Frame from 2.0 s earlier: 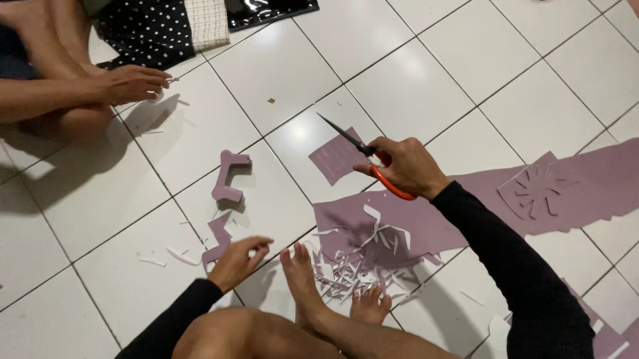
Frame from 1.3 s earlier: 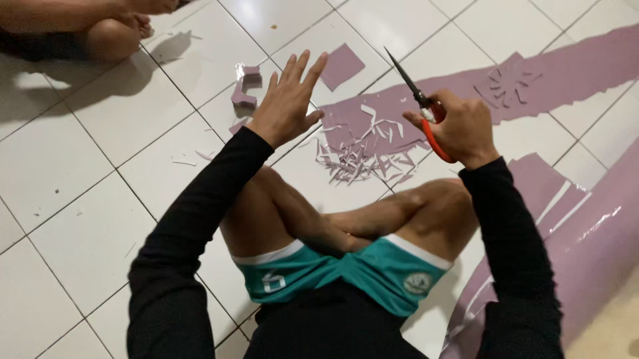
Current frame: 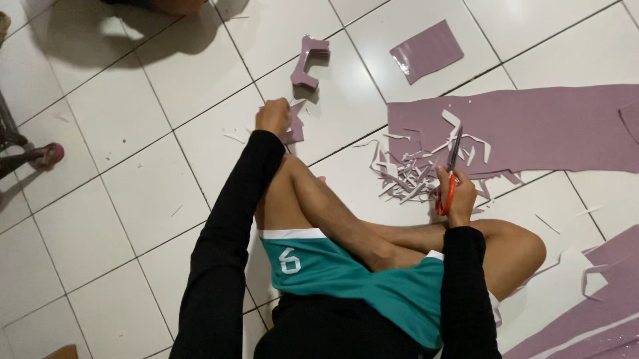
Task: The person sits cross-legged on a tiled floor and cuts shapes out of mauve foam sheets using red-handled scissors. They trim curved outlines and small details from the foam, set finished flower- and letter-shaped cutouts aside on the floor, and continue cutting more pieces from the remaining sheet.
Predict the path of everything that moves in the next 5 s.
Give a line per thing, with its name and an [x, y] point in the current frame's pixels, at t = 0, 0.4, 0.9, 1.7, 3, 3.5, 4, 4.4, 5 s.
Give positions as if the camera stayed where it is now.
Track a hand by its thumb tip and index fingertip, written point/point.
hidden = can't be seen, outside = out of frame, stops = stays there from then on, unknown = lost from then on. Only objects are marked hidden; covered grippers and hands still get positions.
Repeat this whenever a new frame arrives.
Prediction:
red-handled scissors: [449, 177] [442, 176] [533, 194] [519, 190] [459, 181] [494, 195] [422, 156] [444, 168] [416, 170]
flower-shaped mauve cutout: outside outside outside outside [447, 198] [470, 184] [399, 163] [390, 141] [396, 162]
angular mauve foam piece: [631, 120] [631, 120] [631, 120] [635, 116] [388, 184] [400, 186] [393, 203] stops
jagged mauve foam scrap: [295, 122] [306, 118] [338, 181] stops
left hand: [292, 108]/[292, 105] [315, 147]/[308, 124] [428, 152]/[425, 137] [586, 123]/[591, 112] [357, 190]/[362, 172] [392, 162]/[389, 127] [391, 164]/[389, 151] [378, 141]/[381, 138] [391, 171]/[391, 140]
right hand: [437, 165]/[438, 171] [427, 171]/[437, 170] [543, 176]/[522, 179] [516, 177]/[516, 177] [444, 175]/[471, 172] [479, 175]/[487, 176] [408, 155]/[419, 148] [422, 156]/[434, 155] [411, 166]/[420, 152]

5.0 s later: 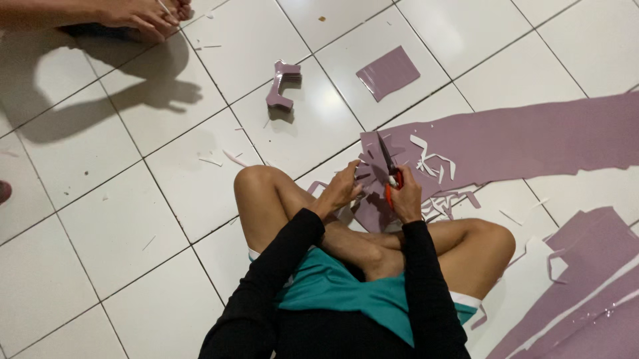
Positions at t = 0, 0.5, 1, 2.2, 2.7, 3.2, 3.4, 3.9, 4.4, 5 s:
red-handled scissors: [391, 177] [392, 179] [383, 180] [406, 182] [380, 182] [390, 159] [384, 113] [385, 109] [409, 170] [413, 195]
flower-shaped mauve cutout: [373, 170] [372, 177] [373, 185] [349, 106] [331, 93] [334, 79] stops
small mauve foam rectangle: [388, 73] [388, 73] [388, 73] [388, 73] [388, 73] [388, 73] [388, 73] [397, 80] [384, 149] [370, 161]
left hand: [368, 180]/[365, 151] [359, 179]/[355, 163] [367, 187]/[365, 178] [345, 120]/[337, 110] [322, 101]/[319, 94] [323, 95]/[319, 82] [322, 97]/[315, 79] [327, 96]/[317, 76] [367, 129]/[382, 144] [364, 174]/[367, 164]
right hand: [386, 174]/[393, 161] [376, 173]/[385, 162] [367, 182]/[377, 170] [390, 174]/[407, 168] [368, 183]/[383, 175] [379, 160]/[392, 152] [374, 110]/[384, 102] [376, 107]/[386, 98] [397, 170]/[403, 153] [400, 190]/[405, 191]

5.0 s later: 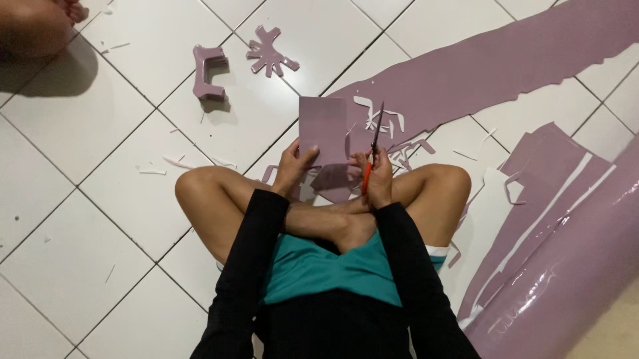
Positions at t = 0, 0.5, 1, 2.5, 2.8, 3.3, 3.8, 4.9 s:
red-handled scissors: [372, 155] [410, 168] [377, 173] [474, 273] [433, 217] [405, 191] [403, 188] [340, 172]
long mauve foam strip: [484, 68] [484, 68] [484, 68] [484, 68] [484, 68] [463, 76] [473, 47] [445, 79]
small mauve foam rectangle: [323, 131] [398, 133] [348, 146] [501, 227] stops
angular mauve foam piece: [334, 182] [347, 160] [356, 112] [480, 260] [480, 260] [480, 260] [480, 260] hidden
left hand: [321, 145]/[322, 135] [333, 163]/[330, 148] [318, 151]/[320, 139] [451, 243]/[456, 234] [359, 186]/[348, 156] [324, 99]/[325, 95] [312, 86]/[340, 57] [319, 150]/[317, 143]
right hand: [359, 152]/[365, 152] [402, 149]/[410, 150] [355, 162]/[367, 159] [463, 260]/[467, 265] [424, 208]/[426, 207] [404, 182]/[394, 180] [402, 181]/[391, 180] [324, 170]/[326, 171]

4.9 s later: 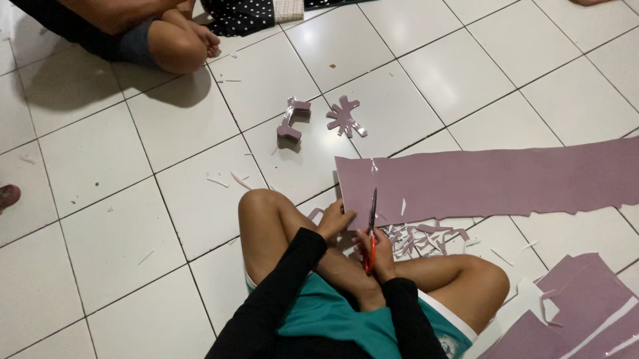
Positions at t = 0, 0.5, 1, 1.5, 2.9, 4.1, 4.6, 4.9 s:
red-handled scissors: [371, 234] [379, 232] [377, 229] [374, 205] [377, 225] stops
right hand: [357, 227]/[358, 230] [366, 224]/[368, 227] [365, 223]/[368, 224] [361, 207]/[373, 191] [364, 222]/[378, 212] [366, 219]/[373, 218] stops

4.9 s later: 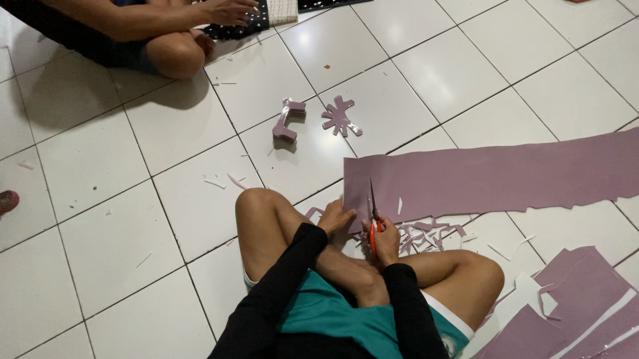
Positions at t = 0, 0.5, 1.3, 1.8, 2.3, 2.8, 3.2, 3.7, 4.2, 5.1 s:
red-handled scissors: [374, 221] [374, 220] [390, 245] [386, 251] [380, 248] [375, 259] [369, 264] [366, 264] [359, 244] [386, 249]
long mauve foam strip: [499, 178] [500, 180] [511, 177] [512, 175] [517, 176] [508, 182] [502, 183] [494, 185] [485, 196] [516, 208]
oblong mauve foam piece: hidden hidden hidden hidden hidden hidden hidden hidden [330, 224] [349, 248]
left hand: [360, 207]/[356, 198] [360, 207]/[355, 200] [353, 189]/[352, 184] [359, 183]/[354, 181] [363, 195]/[357, 194] [355, 193]/[356, 194] [350, 204]/[351, 195] [346, 215]/[347, 207] [333, 215]/[336, 208] [349, 242]/[348, 234]
right hand: [362, 218]/[367, 215] [361, 217]/[367, 216] [395, 242]/[376, 243] [388, 252]/[370, 245] [374, 248]/[367, 261] [365, 253]/[364, 266] [364, 253]/[355, 258] [358, 253]/[348, 256] [357, 244]/[348, 246] [374, 243]/[374, 240]

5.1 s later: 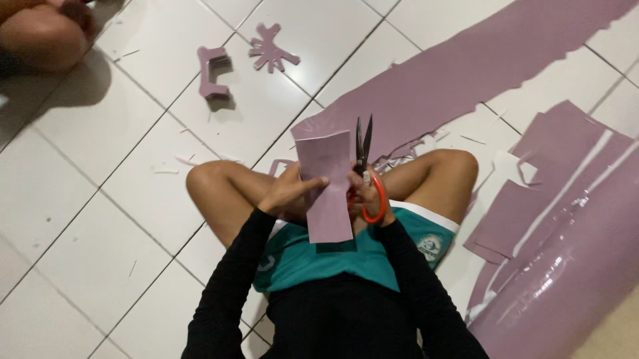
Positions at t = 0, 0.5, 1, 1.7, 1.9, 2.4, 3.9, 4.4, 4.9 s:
red-handled scissors: [364, 175] [529, 251] [443, 204] [396, 164] [391, 163] [360, 161] [365, 185] [360, 189] [355, 193]
long mauve foam strip: [464, 68] [464, 68] [464, 68] [468, 68] [486, 73] [462, 82] [459, 87] [446, 85] [442, 85]
oblong mauve foam piece: [326, 186] [484, 239] [490, 233] stops
left hand: [326, 180]/[324, 172] [381, 186]/[387, 180] [291, 146]/[280, 141] [325, 135]/[326, 129] [326, 135]/[324, 132] [328, 148]/[327, 145] [310, 137]/[312, 124] [303, 142]/[300, 130] [305, 151]/[305, 144]
right hand: [351, 173]/[351, 169] [501, 241]/[507, 246] [427, 199]/[448, 196] [382, 164]/[400, 157] [372, 161]/[390, 150] [343, 168]/[350, 158] [366, 184]/[350, 182] [354, 191]/[353, 203] [345, 191]/[352, 207]

